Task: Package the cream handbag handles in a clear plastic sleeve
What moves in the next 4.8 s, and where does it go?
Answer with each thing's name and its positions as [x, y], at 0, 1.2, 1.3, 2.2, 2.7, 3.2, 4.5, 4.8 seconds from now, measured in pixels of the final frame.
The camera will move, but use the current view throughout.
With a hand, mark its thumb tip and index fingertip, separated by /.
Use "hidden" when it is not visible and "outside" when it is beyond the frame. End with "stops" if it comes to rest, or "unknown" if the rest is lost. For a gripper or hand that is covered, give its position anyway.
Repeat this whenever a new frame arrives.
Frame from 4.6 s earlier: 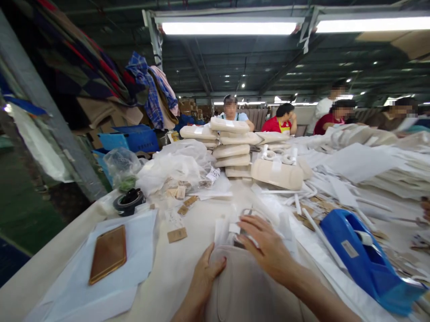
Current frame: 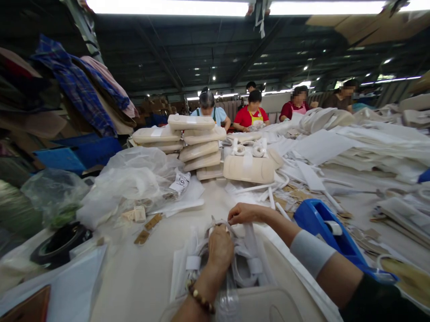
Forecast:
brown paper hang tag: hidden hidden hidden [229, 233] [220, 227] [224, 199] [226, 216] [222, 219]
left hand: [225, 232]/[232, 230] [237, 231]/[233, 232] [236, 233]/[232, 226] [231, 236]/[236, 237] [212, 226]/[213, 224] [226, 238]/[233, 229] stops

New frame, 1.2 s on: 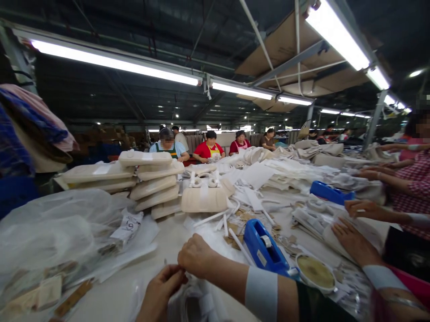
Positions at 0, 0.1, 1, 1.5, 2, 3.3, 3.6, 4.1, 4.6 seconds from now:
brown paper hang tag: hidden hidden [177, 274] [167, 269] [174, 236] [180, 256] [176, 261] [178, 255] [171, 254]
left hand: [184, 269]/[182, 273] [183, 271]/[180, 266] [179, 278]/[184, 277] [156, 272]/[159, 270] [176, 284]/[185, 270] [177, 285]/[184, 274] [176, 285]/[185, 273] [176, 285]/[181, 275] [175, 287]/[179, 265]

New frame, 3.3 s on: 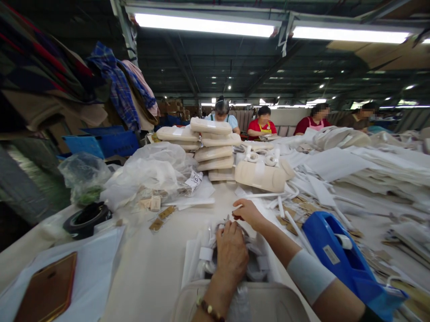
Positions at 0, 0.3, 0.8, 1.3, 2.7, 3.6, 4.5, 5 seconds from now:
cream handbag with wrapped handles: [241, 302] [241, 302] [241, 302] [241, 302] [241, 302] outside outside outside
left hand: [237, 236]/[243, 231] [237, 235]/[243, 230] [237, 236]/[241, 230] [236, 236]/[238, 221] [245, 242]/[239, 222] [201, 230]/[204, 223] unknown
right hand: [229, 209]/[231, 208] [229, 211]/[230, 210] [234, 204]/[234, 205] [237, 209]/[239, 206] [243, 206]/[243, 206] [247, 303]/[242, 275] unknown

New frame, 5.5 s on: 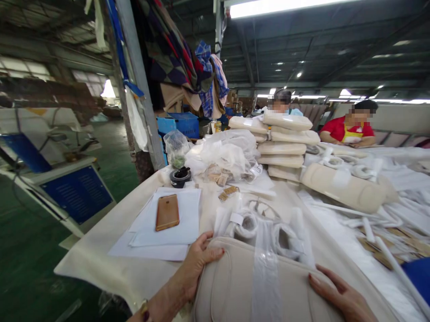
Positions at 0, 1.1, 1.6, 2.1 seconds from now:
cream handbag with wrapped handles: [262, 284] [278, 281] [282, 298] [283, 286]
left hand: [224, 248]/[217, 234] [243, 239]/[237, 239] [250, 243]/[243, 242] [239, 222]/[237, 217]

